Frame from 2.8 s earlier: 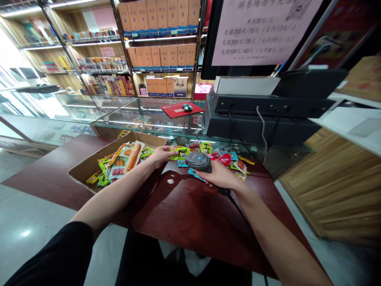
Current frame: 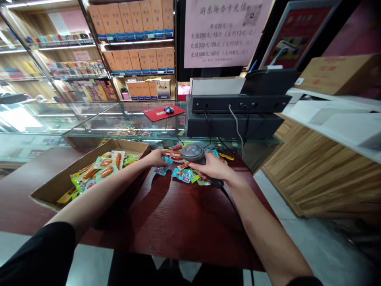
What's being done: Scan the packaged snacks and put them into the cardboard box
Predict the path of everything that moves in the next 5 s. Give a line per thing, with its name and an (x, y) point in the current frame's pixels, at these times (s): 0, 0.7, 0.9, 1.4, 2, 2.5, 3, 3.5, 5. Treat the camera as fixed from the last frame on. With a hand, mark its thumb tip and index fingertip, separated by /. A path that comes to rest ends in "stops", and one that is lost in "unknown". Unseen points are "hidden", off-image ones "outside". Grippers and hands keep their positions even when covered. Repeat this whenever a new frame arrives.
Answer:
handheld barcode scanner: (194, 154) (186, 159) (186, 159) (187, 160) (186, 160) (184, 161) (194, 154) (205, 156) (193, 160)
blue snack packet: (164, 166) (163, 153) (163, 154) (164, 155) (154, 147) (122, 151) hidden hidden hidden
blue snack packet: (183, 175) (183, 175) (183, 175) (183, 175) (183, 175) (183, 175) (183, 175) (180, 174) (171, 156)
left hand: (169, 167)/(167, 163) (163, 152)/(154, 150) (163, 153)/(155, 151) (163, 154)/(156, 152) (154, 145)/(147, 145) (114, 141)/(114, 144) (176, 159)/(172, 157) (177, 178)/(176, 169) (170, 156)/(162, 153)
right hand: (189, 165)/(191, 164) (183, 170)/(182, 165) (183, 170)/(183, 167) (184, 170)/(183, 166) (182, 171)/(182, 165) (180, 173)/(182, 171) (189, 165)/(192, 169) (204, 169)/(200, 159) (190, 170)/(190, 169)

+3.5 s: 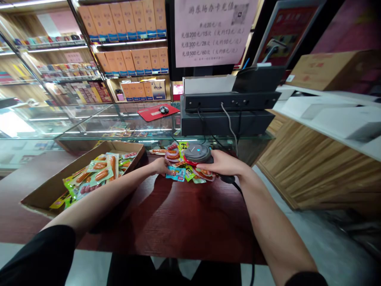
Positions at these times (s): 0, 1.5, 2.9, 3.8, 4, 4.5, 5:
handheld barcode scanner: (198, 154) (187, 158) (186, 154) (196, 175) (185, 179) (181, 176) (177, 176)
blue snack packet: (176, 173) (165, 156) hidden hidden hidden hidden hidden
yellow snack packet: hidden hidden hidden (169, 169) (159, 164) stops
left hand: (173, 177)/(171, 169) (164, 155)/(157, 153) (110, 142)/(112, 144) (169, 168)/(164, 165) (160, 166)/(155, 164) (160, 165)/(156, 163) (160, 163)/(156, 162)
right hand: (198, 166)/(193, 157) (184, 169)/(185, 167) (181, 166)/(192, 172) (188, 186)/(194, 184) (176, 190)/(184, 194) (173, 186)/(180, 188) (171, 187)/(177, 188)

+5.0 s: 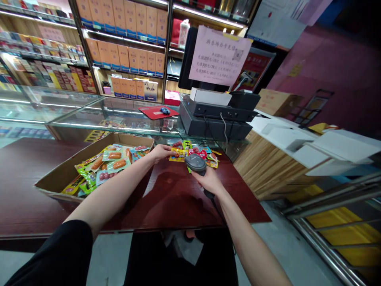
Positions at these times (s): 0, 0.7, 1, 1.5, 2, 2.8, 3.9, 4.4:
handheld barcode scanner: (196, 164) (194, 155) (192, 153) (218, 157) (227, 163) (198, 160) (191, 164) (187, 161)
yellow snack packet: (178, 154) (134, 142) (110, 159) hidden hidden hidden hidden hidden
lime green snack packet: (191, 166) (191, 166) (191, 166) (191, 166) (192, 167) (171, 150) (172, 149) (135, 135)
left hand: (179, 154)/(173, 153) (134, 141)/(126, 142) (111, 131)/(109, 137) (190, 155)/(185, 157) (195, 166)/(191, 161) (172, 152)/(167, 149) (172, 149)/(169, 147) (134, 134)/(130, 133)
right hand: (191, 172)/(196, 173) (189, 163)/(194, 167) (187, 161)/(192, 165) (211, 164)/(215, 169) (223, 170)/(226, 175) (194, 169)/(197, 172) (189, 173)/(188, 169) (185, 171)/(187, 170)

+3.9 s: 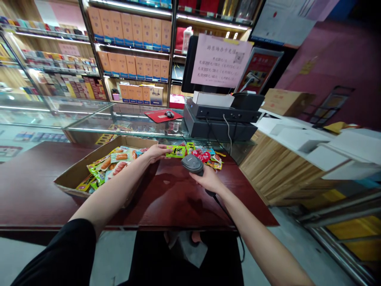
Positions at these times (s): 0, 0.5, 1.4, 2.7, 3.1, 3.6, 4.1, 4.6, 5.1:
handheld barcode scanner: (193, 164) (189, 162) (223, 162) (225, 171) (192, 164) (190, 162) (190, 163) (185, 161) (187, 161)
lime green snack packet: (176, 151) (140, 138) hidden hidden hidden hidden hidden hidden hidden
red snack pouch: (198, 154) (198, 154) (198, 154) (186, 154) (172, 152) (173, 150) (173, 151) (141, 134) (135, 149)
left hand: (175, 151)/(172, 149) (140, 137)/(136, 136) (192, 151)/(188, 151) (186, 163)/(184, 159) (170, 159)/(166, 152) (169, 153)/(167, 149) (170, 154)/(167, 149) (140, 136)/(136, 134) (143, 138)/(139, 136)
right hand: (191, 174)/(191, 169) (187, 171)/(189, 171) (218, 169)/(220, 168) (222, 179)/(224, 180) (189, 173)/(191, 172) (186, 171)/(186, 167) (187, 172)/(189, 171) (182, 171)/(183, 168) (185, 170)/(186, 169)

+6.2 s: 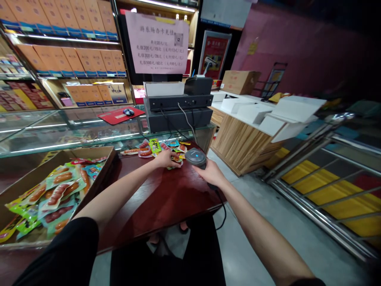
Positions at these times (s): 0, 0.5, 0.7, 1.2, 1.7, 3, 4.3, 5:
handheld barcode scanner: (196, 158) (179, 160) (161, 162) (146, 164) (148, 164) (151, 161) (166, 166) (147, 160)
lime green snack packet: (175, 160) (152, 156) (137, 155) (126, 155) (127, 155) hidden hidden hidden
red snack pouch: hidden hidden hidden hidden hidden hidden (143, 154) (132, 151)
left hand: (178, 166)/(178, 159) (154, 155)/(148, 156) (136, 154)/(131, 155) (124, 153)/(122, 154) (124, 153)/(122, 154) (111, 150)/(113, 156) (137, 158)/(138, 156) (128, 156)/(126, 152)
right hand: (193, 166)/(194, 163) (177, 169)/(179, 166) (159, 171)/(160, 165) (143, 174)/(144, 168) (145, 174)/(146, 169) (149, 172)/(151, 169) (163, 175)/(164, 169) (144, 171)/(145, 164)

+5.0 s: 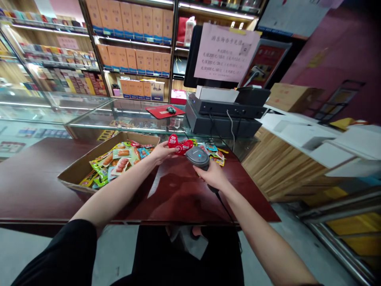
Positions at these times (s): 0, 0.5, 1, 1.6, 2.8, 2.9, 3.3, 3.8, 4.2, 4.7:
handheld barcode scanner: (198, 157) (194, 159) (189, 161) (175, 160) (235, 173) (229, 173) (211, 169) (201, 165) (199, 165) (198, 161)
red snack pouch: (180, 145) (180, 145) (147, 143) (116, 173) stops
lime green snack packet: hidden hidden hidden hidden (202, 175) (200, 178) (192, 184) (180, 153) stops
left hand: (181, 150)/(177, 145) (181, 150)/(177, 145) (147, 148)/(145, 143) (113, 146)/(114, 144) (199, 180)/(201, 175) (198, 187)/(199, 178) (187, 192)/(191, 184) (184, 156)/(184, 151) (184, 153)/(181, 150) (184, 151)/(179, 148)

